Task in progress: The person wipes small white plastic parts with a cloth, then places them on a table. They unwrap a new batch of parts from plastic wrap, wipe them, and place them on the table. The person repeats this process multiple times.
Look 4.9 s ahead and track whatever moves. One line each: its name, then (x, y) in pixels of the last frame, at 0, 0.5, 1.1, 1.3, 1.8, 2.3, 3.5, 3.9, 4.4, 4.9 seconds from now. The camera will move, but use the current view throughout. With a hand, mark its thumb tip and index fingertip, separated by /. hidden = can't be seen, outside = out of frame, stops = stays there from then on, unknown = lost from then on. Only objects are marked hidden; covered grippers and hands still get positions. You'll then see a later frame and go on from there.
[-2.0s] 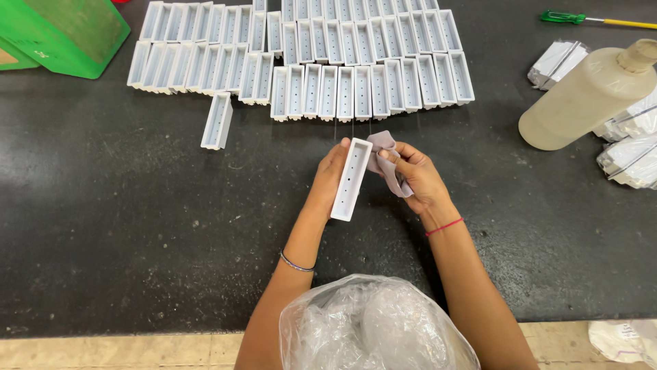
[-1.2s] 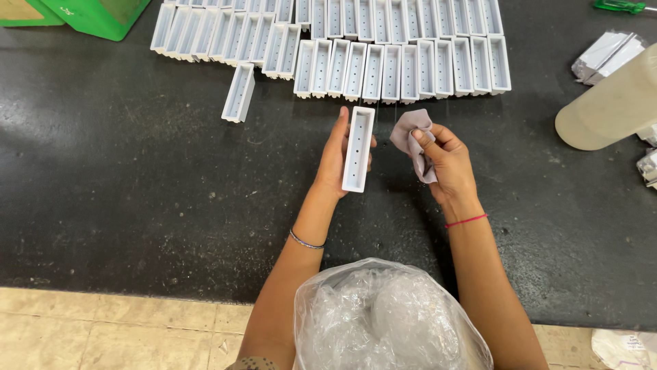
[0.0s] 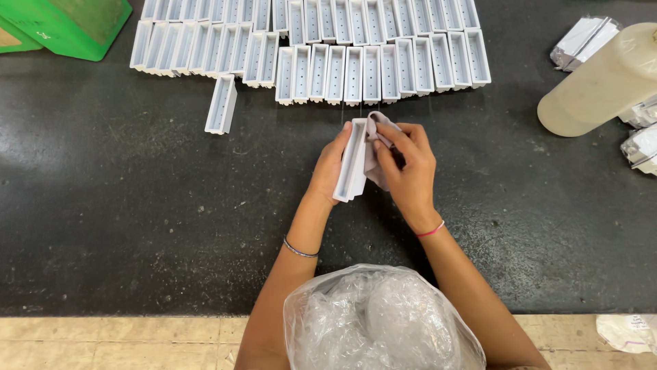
white rectangular plastic part: (352, 160) (330, 148) (338, 165) (345, 169) (358, 168) (309, 145) (316, 142) (340, 153) (363, 162) (311, 140)
pale mauve cloth: (378, 147) (339, 179) (359, 150) (369, 155) (380, 144) (326, 215) (384, 151) (398, 139) (383, 147) (336, 199)
left hand: (346, 125)/(370, 131) (319, 116)/(348, 113) (339, 122)/(365, 116) (347, 128)/(370, 125) (356, 126)/(377, 136) (294, 111)/(317, 97) (300, 110)/(322, 97) (343, 124)/(347, 119) (365, 129)/(359, 118) (303, 111)/(297, 101)
right hand: (379, 144)/(380, 125) (342, 181)/(333, 163) (347, 165)/(357, 136) (355, 159)/(366, 135) (376, 141)/(382, 128) (331, 213)/(320, 207) (383, 145)/(385, 131) (401, 131)/(402, 120) (388, 143)/(386, 123) (344, 198)/(329, 185)

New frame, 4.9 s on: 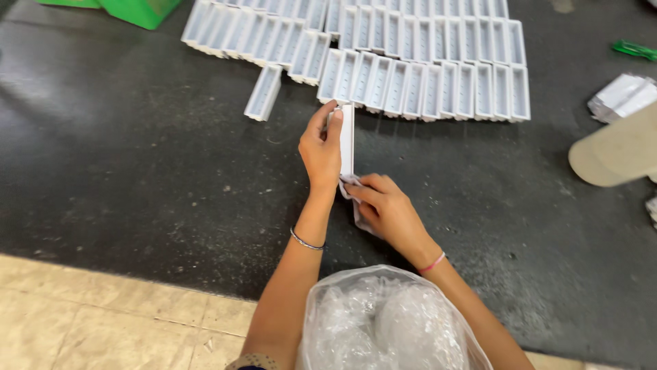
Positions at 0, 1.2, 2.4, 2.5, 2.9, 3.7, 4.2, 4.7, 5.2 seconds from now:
white rectangular plastic part: (345, 142) (315, 134) (264, 149) (233, 142) (244, 85) stops
pale mauve cloth: (356, 202) (382, 196) (392, 188) (394, 186) (393, 185) (404, 166) (457, 155) (541, 153) (541, 153)
left hand: (339, 113)/(335, 103) (283, 106)/(309, 101) (269, 170)/(250, 155) (244, 160)/(225, 149) (244, 86)/(229, 73) (371, 132)/(370, 118) (361, 135)/(366, 127) (373, 142)/(374, 136) (371, 145)/(373, 141)
right hand: (364, 203)/(351, 188) (384, 190)/(374, 172) (393, 179)/(390, 161) (395, 178)/(391, 161) (394, 175)/(390, 160) (410, 162)/(410, 141) (470, 148)/(481, 129) (565, 162)/(590, 141) outside

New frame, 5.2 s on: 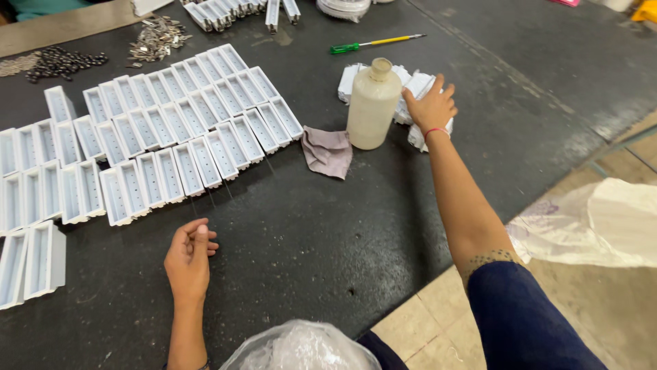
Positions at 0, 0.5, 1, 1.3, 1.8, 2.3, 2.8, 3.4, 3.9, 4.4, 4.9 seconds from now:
white rectangular plastic part: (416, 89) (431, 76) (255, 174) (192, 238) (227, 248) (222, 252) (220, 252) (203, 247) (201, 246) (194, 257) hidden
white rectangular plastic part: (427, 94) (443, 74) (269, 164) (205, 224) (243, 239) (241, 241) (240, 241) (217, 246) (217, 231) (207, 240) hidden
clear plastic wrap: (419, 92) (436, 75) (260, 170) (197, 232) (233, 242) (230, 246) (227, 245) (208, 246) (207, 241) (196, 252) (207, 243)
left hand: (202, 228)/(205, 221) (204, 226)/(208, 222) (190, 219)/(207, 208) (211, 216)/(210, 209) (234, 217)/(233, 219) (223, 218)/(231, 220) (217, 217)/(228, 222) (216, 221)/(210, 219) (227, 231)/(216, 214) (219, 228)/(213, 222) (226, 223)/(220, 224)
right hand: (401, 90)/(442, 71) (424, 69)/(472, 55) (275, 191)/(299, 128) (222, 251)/(223, 181) (248, 210)/(249, 213) (251, 204)/(248, 213) (246, 205)/(245, 206) (237, 224)/(236, 192) (240, 231)/(233, 204) (233, 234)/(225, 217) (237, 228)/(238, 224)

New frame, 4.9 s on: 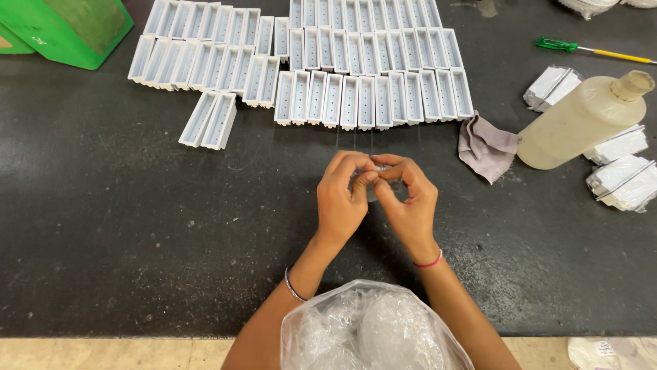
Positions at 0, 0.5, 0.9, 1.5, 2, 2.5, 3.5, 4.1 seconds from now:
white rectangular plastic part: hidden hidden hidden (332, 182) (347, 184) (356, 180) (349, 189) (346, 189)
white rectangular plastic part: hidden hidden hidden (348, 182) (369, 181) (377, 181) (373, 190) (367, 187)
clear plastic wrap: (373, 180) (359, 177) (363, 176) (339, 182) (358, 183) (366, 180) (361, 185) (358, 185)
left hand: (373, 168)/(369, 167) (353, 161)/(353, 161) (353, 162)/(353, 163) (310, 147)/(314, 148) (321, 150)/(323, 152) (328, 161)/(317, 158) (360, 178)/(356, 156) (363, 189)/(358, 157)
right hand: (377, 178)/(380, 176) (363, 174)/(362, 166) (360, 178)/(363, 174) (349, 192)/(364, 196) (356, 183)/(363, 161) (378, 171)/(378, 156) (375, 178)/(376, 158) (383, 175)/(389, 176)

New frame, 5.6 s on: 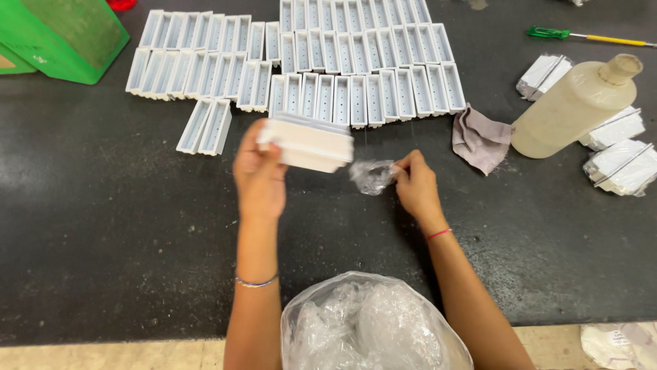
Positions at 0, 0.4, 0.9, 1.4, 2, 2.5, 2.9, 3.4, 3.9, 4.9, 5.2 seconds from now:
white rectangular plastic part: (305, 152) (290, 149) (293, 150) (294, 150) (293, 152) (300, 155) (315, 162) (321, 168) (335, 181) (304, 176) (306, 177)
white rectangular plastic part: (310, 132) (284, 130) (280, 138) (278, 141) (279, 140) (286, 144) (305, 152) (314, 160) (337, 177) (378, 165) (387, 161)
clear plastic wrap: (373, 176) (355, 177) (370, 169) (313, 311) hidden hidden hidden hidden hidden hidden hidden
left hand: (277, 142)/(268, 121) (255, 140)/(255, 125) (261, 137)/(262, 127) (263, 137)/(263, 125) (263, 137)/(262, 127) (271, 138)/(271, 127) (290, 141)/(290, 124) (299, 147)/(303, 129) (327, 156)/(330, 140) (280, 141)/(313, 146) (282, 143)/(313, 150)
right hand: (393, 165)/(399, 167) (380, 178)/(368, 174) (371, 187)/(372, 164) (345, 337)/(312, 311) outside outside/(346, 368) outside (361, 365)/(338, 355) (353, 179)/(358, 158) (387, 161)/(387, 163) (393, 160)/(401, 164)

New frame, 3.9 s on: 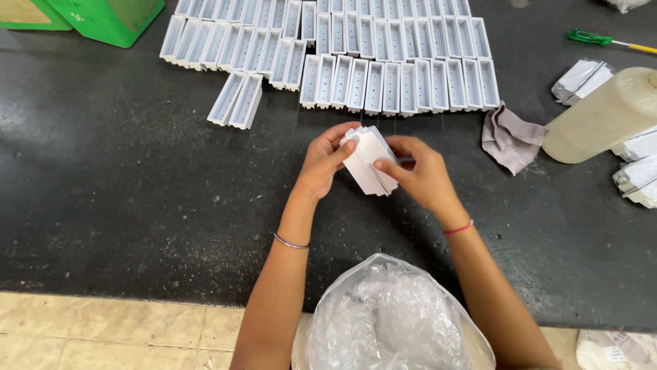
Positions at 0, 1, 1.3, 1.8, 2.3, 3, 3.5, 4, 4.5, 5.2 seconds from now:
pale mauve cloth: (511, 139) (511, 139) (511, 139) (511, 130) (531, 105) (390, 158) (379, 186) (404, 144) (395, 155) (404, 152)
white rectangular plastic part: (362, 165) (331, 158) (332, 159) (343, 170) stops
white rectangular plastic part: (380, 155) (415, 151) (422, 148) (428, 153) (428, 153) (428, 153) (428, 153) (428, 153) (428, 153) hidden
left hand: (356, 140)/(359, 125) (311, 121)/(341, 129) (312, 123)/(341, 133) (331, 132)/(342, 133) (343, 139)/(346, 136) (376, 140)/(380, 135) (380, 146)/(376, 146) (382, 150)/(369, 133) (369, 138)/(387, 150) (387, 155)/(389, 145)
right hand: (381, 165)/(387, 145) (412, 152)/(411, 155) (418, 152)/(425, 157) (466, 144)/(476, 133) (517, 130)/(534, 112) (408, 150)/(409, 132) (388, 163)/(383, 148) (426, 140)/(435, 137) (409, 146)/(403, 144) (408, 148)/(418, 143)

